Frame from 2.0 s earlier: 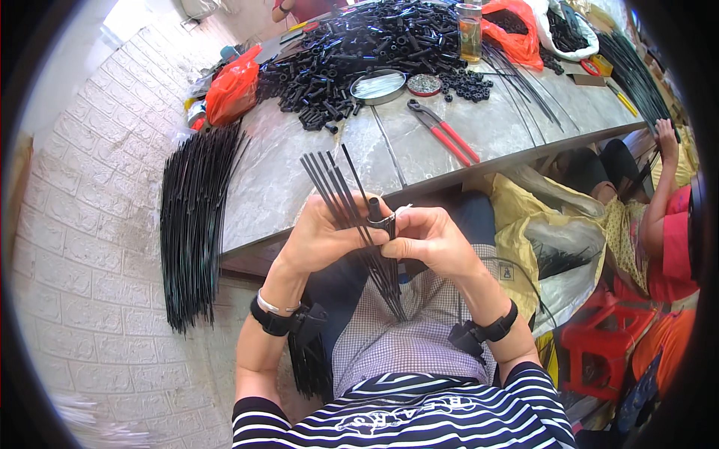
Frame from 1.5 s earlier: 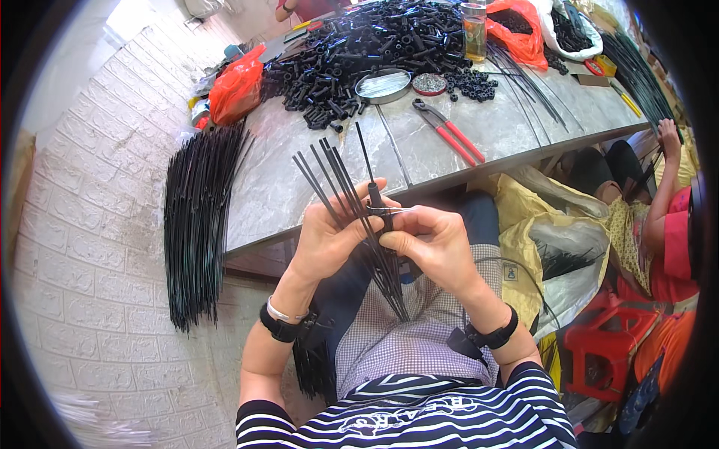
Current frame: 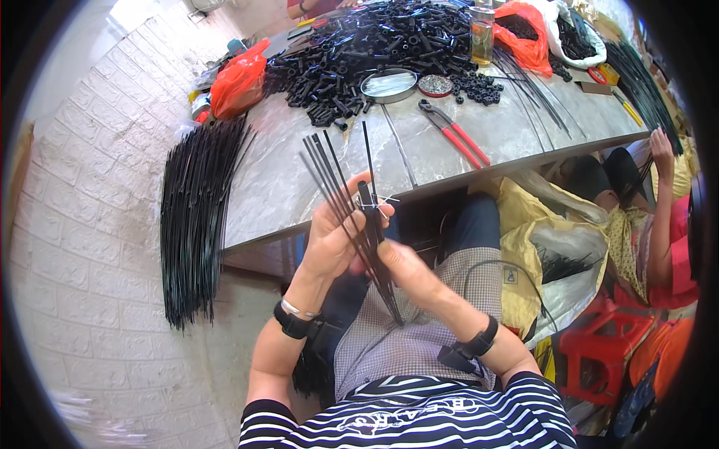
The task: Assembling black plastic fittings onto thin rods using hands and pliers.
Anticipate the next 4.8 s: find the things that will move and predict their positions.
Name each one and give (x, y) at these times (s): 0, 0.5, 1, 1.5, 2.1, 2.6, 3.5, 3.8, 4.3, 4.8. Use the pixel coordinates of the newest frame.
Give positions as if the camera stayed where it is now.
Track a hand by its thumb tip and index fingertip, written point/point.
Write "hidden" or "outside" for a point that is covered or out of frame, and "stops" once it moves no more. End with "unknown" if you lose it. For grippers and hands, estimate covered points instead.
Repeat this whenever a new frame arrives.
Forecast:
bundle of thin black rods with wired hub: (366, 230) (362, 221) (250, 238) (327, 216) (328, 197) (326, 192) (337, 203) (334, 209) (333, 217) (333, 219)
red-handled pliers: (452, 131) (452, 131) (452, 131) (452, 131) (452, 131) (407, 197) (399, 234) (394, 239) (397, 250) (396, 251)
left hand: (362, 218)/(369, 177) (357, 206)/(384, 181) (175, 213)/(217, 171) (305, 225)/(335, 166) (321, 204)/(355, 178) (303, 176)/(346, 172) (318, 187)/(357, 180) (315, 203)/(358, 189) (310, 220)/(359, 199) (309, 221)/(358, 202)
right hand: (379, 246)/(363, 256) (376, 248)/(369, 268) (406, 227)/(402, 218) (346, 232)/(348, 194) (434, 159)/(448, 127) (429, 217)/(418, 196) (411, 270)/(417, 241) (409, 274)/(411, 253) (412, 287)/(410, 271) (414, 289)/(410, 269)

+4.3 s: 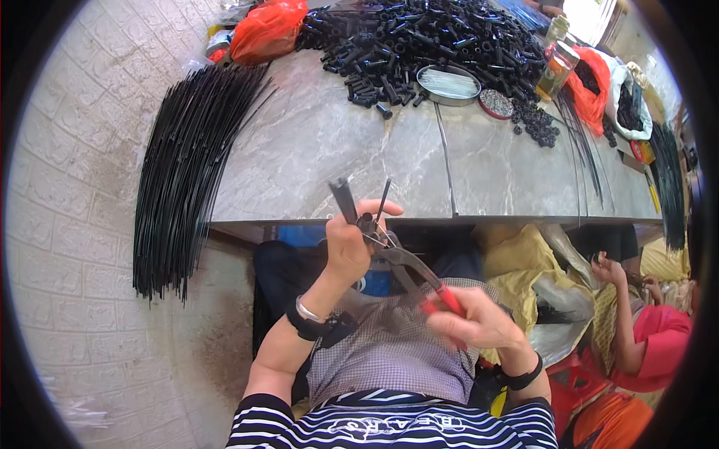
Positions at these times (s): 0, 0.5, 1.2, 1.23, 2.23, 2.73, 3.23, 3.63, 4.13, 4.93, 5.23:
bundle of thin black rods with wired hub: (364, 230) (363, 233) (371, 242) (371, 242) (377, 243) (380, 244) (379, 235) (353, 221) (337, 269) (411, 234) (430, 220)
red-handled pliers: (425, 285) (423, 285) (425, 293) (425, 293) (440, 302) (450, 304) (439, 296) (463, 248) (499, 179) stops
left hand: (344, 237)/(392, 210) (343, 239)/(390, 212) (341, 244)/(400, 249) (344, 245)/(399, 248) (350, 243)/(407, 230) (358, 256)/(410, 236) (360, 236)/(406, 238) (313, 193)/(401, 201) (290, 281)/(370, 250) (412, 235)/(417, 198) (421, 233)/(421, 210)
right hand: (429, 326)/(427, 305) (429, 327)/(427, 302) (434, 326)/(418, 295) (430, 322)/(421, 285) (454, 331)/(446, 331) (464, 332)/(451, 329) (443, 328)/(450, 316) (463, 280)/(465, 255) (456, 243)/(470, 199) (407, 290)/(398, 270) (446, 221)/(434, 171)

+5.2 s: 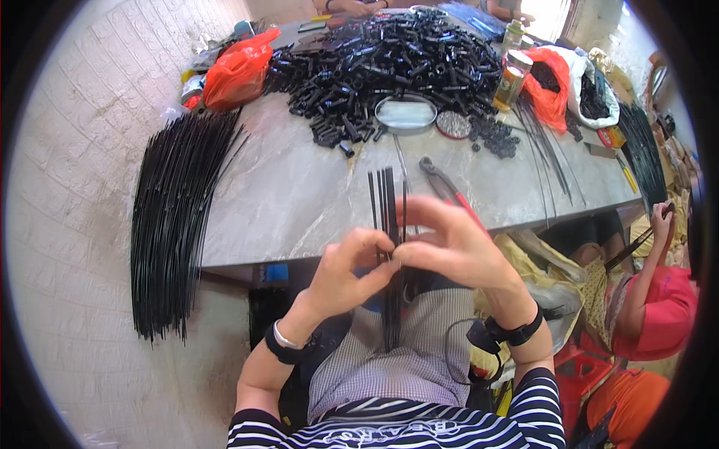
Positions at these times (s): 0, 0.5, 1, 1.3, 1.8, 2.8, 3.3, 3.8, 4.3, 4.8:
bundle of thin black rods with wired hub: (391, 254) (384, 259) (365, 256) (360, 259) (368, 262) (368, 267) (375, 270) stops
black plastic tube fitting: hidden hidden hidden hidden (413, 150) (366, 217) (372, 222) (376, 227) (381, 233) (381, 218)
left hand: (387, 265)/(383, 245) (389, 268)/(378, 252) (367, 262)/(362, 249) (364, 267)/(358, 254) (367, 256)/(357, 247) (374, 258)/(357, 223) (380, 257)/(361, 218) (378, 259)/(364, 230) (384, 263)/(370, 239) (379, 257)/(374, 227)
right hand: (401, 255)/(389, 211) (392, 241)/(369, 235) (350, 127)/(362, 123) (355, 125)/(367, 121) (410, 123)/(413, 131) (355, 207)/(383, 193) (358, 199)/(395, 190) (363, 207)/(395, 197) (366, 216)/(395, 205) (406, 270)/(399, 219)

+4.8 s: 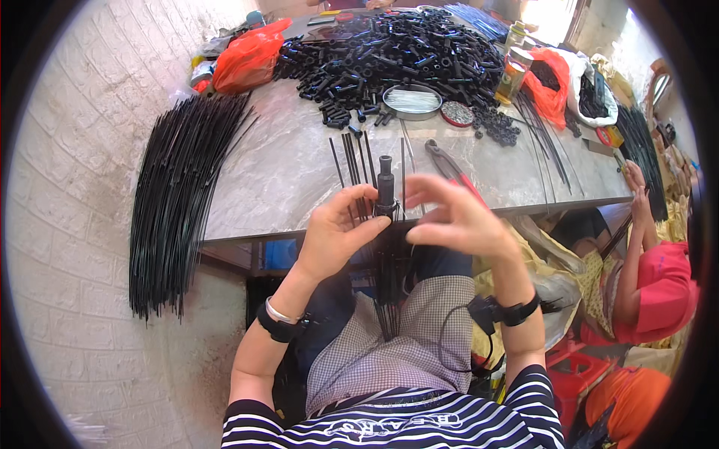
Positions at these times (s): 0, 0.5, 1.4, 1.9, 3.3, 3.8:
black plastic tube fitting: (386, 185) (396, 184) (371, 192) (370, 198) (364, 194) (348, 205)
left hand: (384, 223)/(379, 194) (385, 226)/(381, 189) (376, 222)/(374, 195) (377, 230)/(383, 202) (372, 228)/(373, 197) (358, 236)/(361, 209)
right hand: (412, 233)/(404, 186) (397, 231)/(392, 219) (382, 241)/(390, 233) (392, 234)/(395, 226) (380, 231)/(393, 211) (378, 241)/(380, 228)

